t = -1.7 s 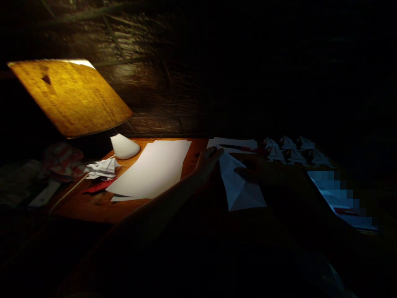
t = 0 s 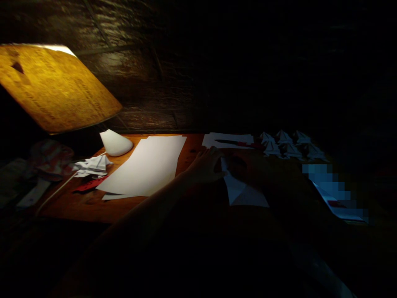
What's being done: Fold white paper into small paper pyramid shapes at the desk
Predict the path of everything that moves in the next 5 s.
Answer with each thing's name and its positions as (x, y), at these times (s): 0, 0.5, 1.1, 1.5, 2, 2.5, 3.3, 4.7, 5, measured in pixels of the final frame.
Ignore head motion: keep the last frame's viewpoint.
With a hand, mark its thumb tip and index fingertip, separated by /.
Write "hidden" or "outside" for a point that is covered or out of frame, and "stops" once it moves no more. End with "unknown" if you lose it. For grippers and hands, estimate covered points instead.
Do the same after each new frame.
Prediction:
right hand: (230, 167)/(230, 160) (228, 177)/(226, 161) (229, 174)/(227, 164) (229, 181)/(225, 164) (229, 179)/(224, 165) (231, 172)/(225, 164) (231, 173)/(225, 167) (230, 179)/(225, 167) (231, 177)/(226, 168)

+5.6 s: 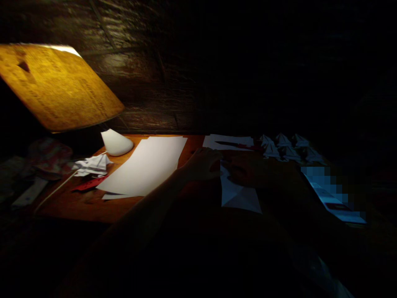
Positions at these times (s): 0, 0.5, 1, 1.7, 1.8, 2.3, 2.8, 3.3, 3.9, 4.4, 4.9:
left hand: (222, 173)/(223, 159) (222, 173)/(223, 159) (221, 173)/(225, 162) (220, 172)/(229, 160) (220, 173)/(230, 161) (221, 173)/(229, 165) (221, 173)/(230, 164) (221, 173)/(231, 163) (222, 173)/(228, 166) (223, 173)/(224, 166) (223, 173)/(225, 168)
right hand: (230, 178)/(225, 169) (231, 171)/(228, 171) (231, 172)/(227, 170) (236, 172)/(229, 171) (237, 172)/(229, 171) (240, 173)/(233, 174) (253, 176)/(239, 176) (259, 177)/(248, 179) (237, 176)/(237, 176) (224, 180)/(226, 167) (223, 177)/(231, 170)

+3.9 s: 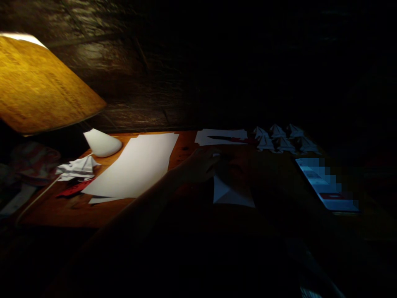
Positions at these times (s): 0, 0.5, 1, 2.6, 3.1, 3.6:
creased white paper sheet: (231, 185) (233, 182) (234, 182) (235, 178) (234, 174) (234, 174)
left hand: (215, 169)/(221, 161) (217, 169)/(217, 162) (216, 169)/(218, 163) (217, 168)/(213, 157) (217, 167)/(209, 157) (217, 168)/(212, 156)
right hand: (230, 172)/(230, 172) (217, 176)/(219, 163) (215, 174)/(224, 165) (222, 162)/(224, 155) (235, 159)/(237, 152) (234, 162)/(236, 158)

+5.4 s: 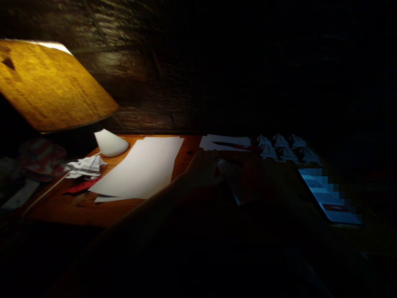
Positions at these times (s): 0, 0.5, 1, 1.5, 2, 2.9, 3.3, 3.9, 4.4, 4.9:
creased white paper sheet: (237, 181) (237, 181) (237, 180) (238, 180) (237, 181) (237, 178) (236, 172) (231, 171) (231, 174) (224, 182)
left hand: (221, 175)/(219, 162) (222, 174)/(217, 160) (222, 174)/(214, 160) (217, 167)/(215, 158) (212, 159)/(213, 158) (214, 155)/(214, 156) (218, 152)/(216, 145) (219, 155)/(220, 149) (219, 157)/(223, 151) (222, 159)/(220, 155)
right hand: (242, 172)/(246, 172) (243, 173)/(246, 165) (244, 173)/(246, 165) (248, 169)/(249, 168) (237, 176)/(234, 164) (242, 162)/(236, 163) (243, 153)/(237, 152) (243, 161)/(237, 153) (238, 163)/(235, 158) (234, 168)/(228, 161)

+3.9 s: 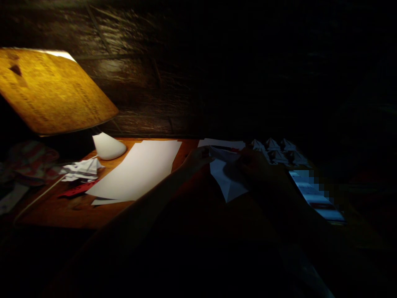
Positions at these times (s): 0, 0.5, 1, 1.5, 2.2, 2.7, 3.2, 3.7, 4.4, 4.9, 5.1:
creased white paper sheet: (228, 174) (228, 177) (221, 184) (219, 178) (216, 181) (216, 180) (219, 181) (222, 187) (231, 196) stops
left hand: (216, 158)/(217, 152) (216, 160)/(219, 155) (219, 162)/(217, 158) (221, 170)/(219, 166) (216, 168)/(213, 168) (213, 168)/(210, 169) (211, 172)/(215, 169) (212, 175)/(218, 175) (216, 187)/(241, 183) (221, 191)/(242, 185) (222, 194)/(243, 184)
right hand: (238, 164)/(233, 156) (234, 165)/(231, 161) (230, 171)/(224, 164) (237, 157)/(235, 157) (237, 164)/(236, 163) (238, 164)/(235, 163) (242, 163)/(235, 160) stops

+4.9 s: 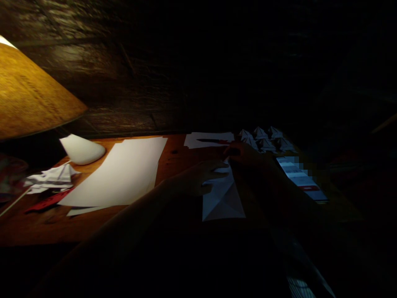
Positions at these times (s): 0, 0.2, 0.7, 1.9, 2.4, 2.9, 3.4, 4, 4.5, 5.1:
left hand: (210, 185)/(231, 177) (212, 188)/(232, 176) (212, 189)/(232, 177) (213, 188)/(233, 177) (213, 187)/(233, 176) (217, 190)/(220, 179) unknown
right hand: (232, 157)/(225, 155) (232, 157)/(225, 154) (225, 156)/(224, 154) (226, 157)/(225, 154) (226, 156)/(224, 154) (227, 156)/(224, 154) (227, 156)/(224, 154) (227, 154)/(224, 153) (225, 154)/(225, 153) (224, 154)/(224, 153)

